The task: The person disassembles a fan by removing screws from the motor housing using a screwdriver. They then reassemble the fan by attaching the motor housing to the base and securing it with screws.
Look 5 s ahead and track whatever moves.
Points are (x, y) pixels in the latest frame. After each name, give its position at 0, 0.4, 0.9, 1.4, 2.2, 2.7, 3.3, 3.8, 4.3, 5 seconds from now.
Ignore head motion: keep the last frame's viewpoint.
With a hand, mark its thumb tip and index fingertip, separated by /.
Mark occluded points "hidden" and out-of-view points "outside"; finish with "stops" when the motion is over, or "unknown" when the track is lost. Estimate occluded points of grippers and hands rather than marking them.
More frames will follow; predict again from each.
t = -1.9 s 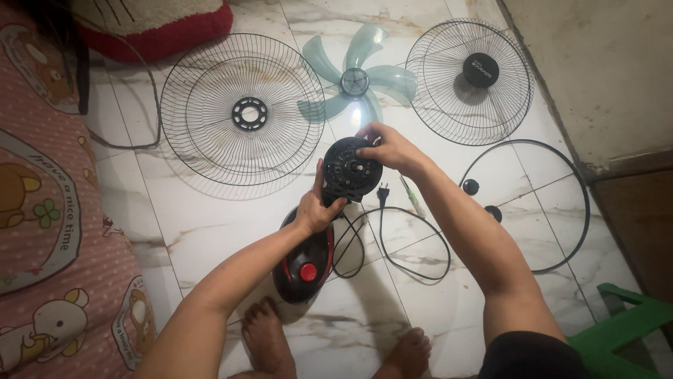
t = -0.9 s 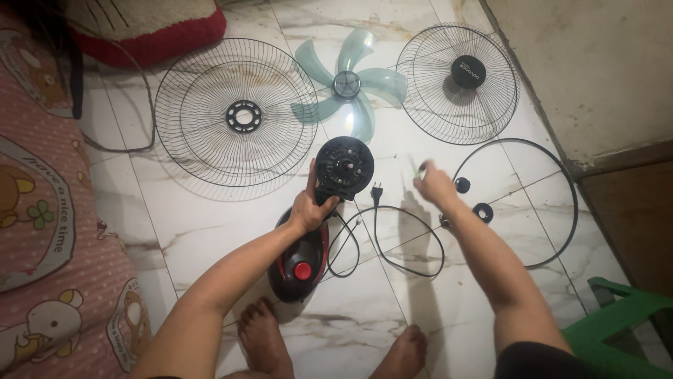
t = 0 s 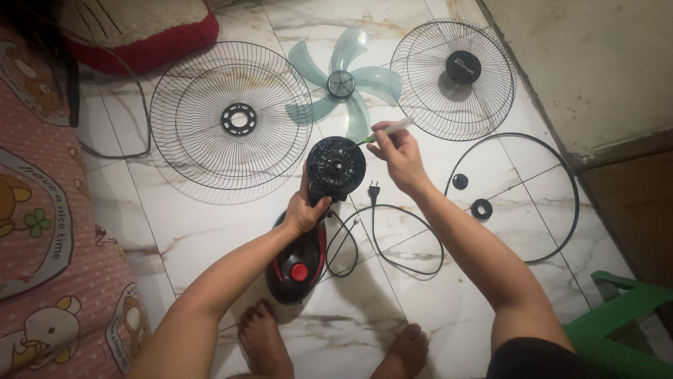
black fan motor housing with black-and-red base: (335, 172) (335, 171) (336, 171) (336, 171) (344, 171) (350, 173) (356, 174) (360, 173) stops
green and clear screwdriver: (385, 132) (378, 135) (378, 135) (367, 143) (345, 147) (346, 148) (355, 142) stops
left hand: (330, 199)/(304, 160) (330, 199)/(303, 161) (331, 199)/(304, 160) (332, 199)/(305, 160) (341, 200)/(310, 159) (346, 201)/(317, 159) (353, 201)/(320, 159) (358, 199)/(323, 160) stops
right hand: (380, 134)/(376, 129) (366, 140)/(364, 137) (363, 141)/(363, 139) (355, 149)/(355, 143) (358, 143)/(361, 135) (367, 147)/(378, 135) (372, 140)/(387, 131) (374, 140)/(395, 136) (382, 141)/(383, 141) (382, 143)/(385, 139)

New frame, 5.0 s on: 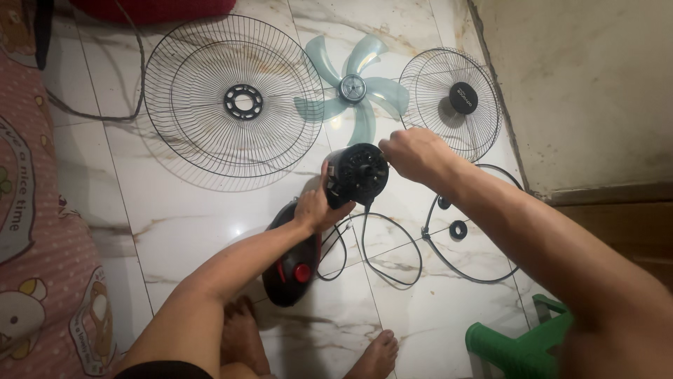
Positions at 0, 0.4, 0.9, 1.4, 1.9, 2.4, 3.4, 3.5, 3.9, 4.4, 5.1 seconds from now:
green and clear screwdriver: (384, 152) (380, 154) (385, 153) (389, 156) (387, 155) (389, 156) (379, 156) (382, 157) (391, 156) (404, 179) hidden
left hand: (353, 206)/(319, 159) (354, 206)/(320, 158) (355, 206)/(321, 159) (353, 206)/(320, 159) (356, 207)/(321, 161) (356, 207)/(322, 161) (352, 207)/(319, 161) (352, 207)/(318, 161) (348, 204)/(317, 159) (337, 210)/(310, 162) (338, 210)/(311, 162)
right hand: (392, 154)/(394, 151) (386, 155)/(390, 153) (385, 152)/(402, 162) (399, 160)/(395, 153) (399, 161)/(399, 162) (397, 157)/(396, 152) (386, 161)/(389, 158) (385, 157)/(392, 156) (391, 149)/(398, 165) (395, 190)/(405, 188) (387, 170)/(387, 166)

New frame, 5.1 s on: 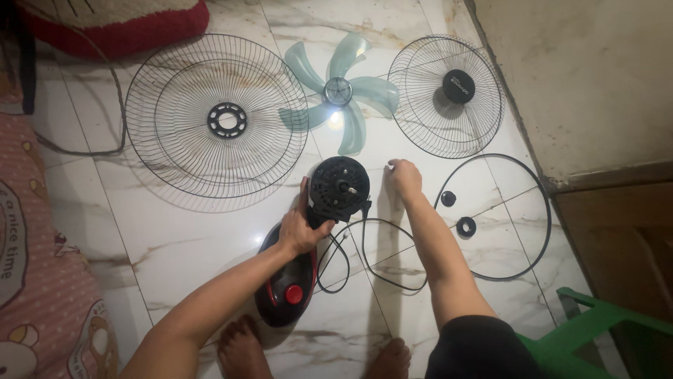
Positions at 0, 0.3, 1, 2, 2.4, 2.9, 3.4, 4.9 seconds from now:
green and clear screwdriver: hidden hidden (388, 200) (388, 200) (388, 200) (388, 200) (388, 200) (407, 169)
small metal screw: (390, 166) (382, 162) (353, 147) (322, 158) hidden hidden hidden hidden
right hand: (389, 171)/(389, 167) (387, 169)/(386, 171) (360, 149)/(356, 144) (325, 161)/(321, 157) (342, 176)/(337, 173) (335, 180)/(334, 179) (334, 181)/(333, 172) (412, 179)/(414, 168)

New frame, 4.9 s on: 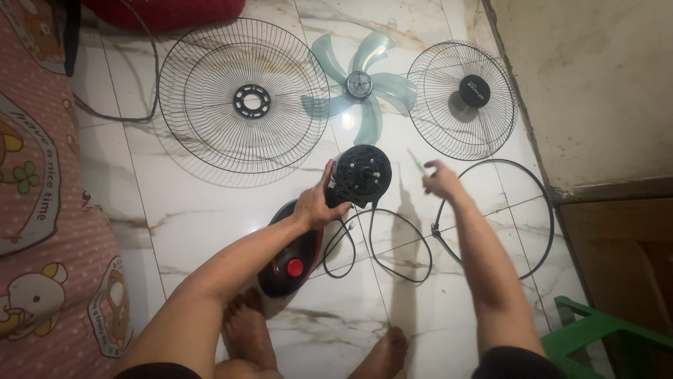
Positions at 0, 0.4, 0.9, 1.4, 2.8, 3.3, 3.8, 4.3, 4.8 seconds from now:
green and clear screwdriver: (421, 167) (447, 133) (398, 125) (382, 134) (378, 139) (366, 154) (370, 158) (366, 158) (365, 162)
right hand: (424, 178)/(427, 168) (472, 112)/(459, 117) (411, 114)/(398, 117) (383, 132)/(373, 132) (374, 140)/(366, 139) (360, 163)/(353, 154) (366, 159)/(372, 146) (363, 153)/(384, 147) (368, 162)/(382, 153)

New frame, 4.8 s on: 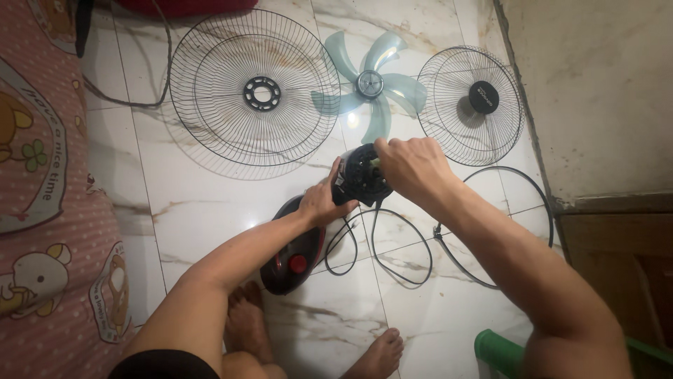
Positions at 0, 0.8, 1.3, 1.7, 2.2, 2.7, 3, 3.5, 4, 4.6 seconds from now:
right hand: (377, 163)/(391, 155) (385, 159)/(393, 145) (383, 158)/(397, 155) (390, 161)/(402, 156) (395, 162)/(391, 149) (388, 161)/(396, 165) (381, 165)/(380, 163) (383, 162)/(402, 176) (388, 164)/(388, 161) (389, 167)/(392, 166)

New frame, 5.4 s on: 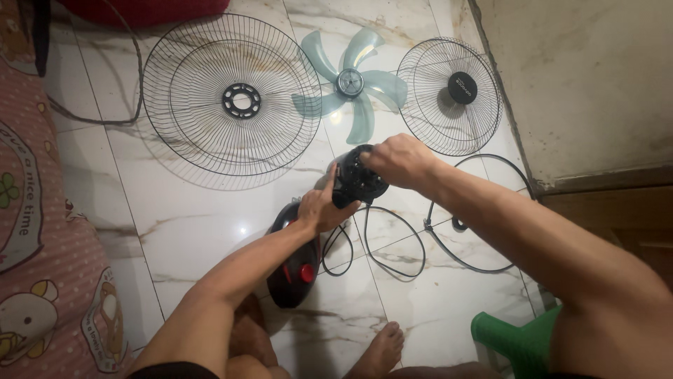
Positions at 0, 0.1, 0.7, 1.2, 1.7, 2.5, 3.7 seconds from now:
green and clear screwdriver: (372, 162) (372, 162) hidden hidden hidden hidden (408, 143)
left hand: (356, 205)/(328, 160) (354, 207)/(327, 162) (356, 207)/(330, 162) (358, 205)/(329, 161) (354, 203)/(326, 158) (353, 201)/(324, 158) (347, 202)/(315, 157)
right hand: (382, 167)/(375, 160) (378, 163)/(381, 159) (375, 156)/(378, 156) (376, 163)/(370, 156) (374, 166)/(379, 159) (359, 160)/(358, 155) (415, 145)/(411, 152)

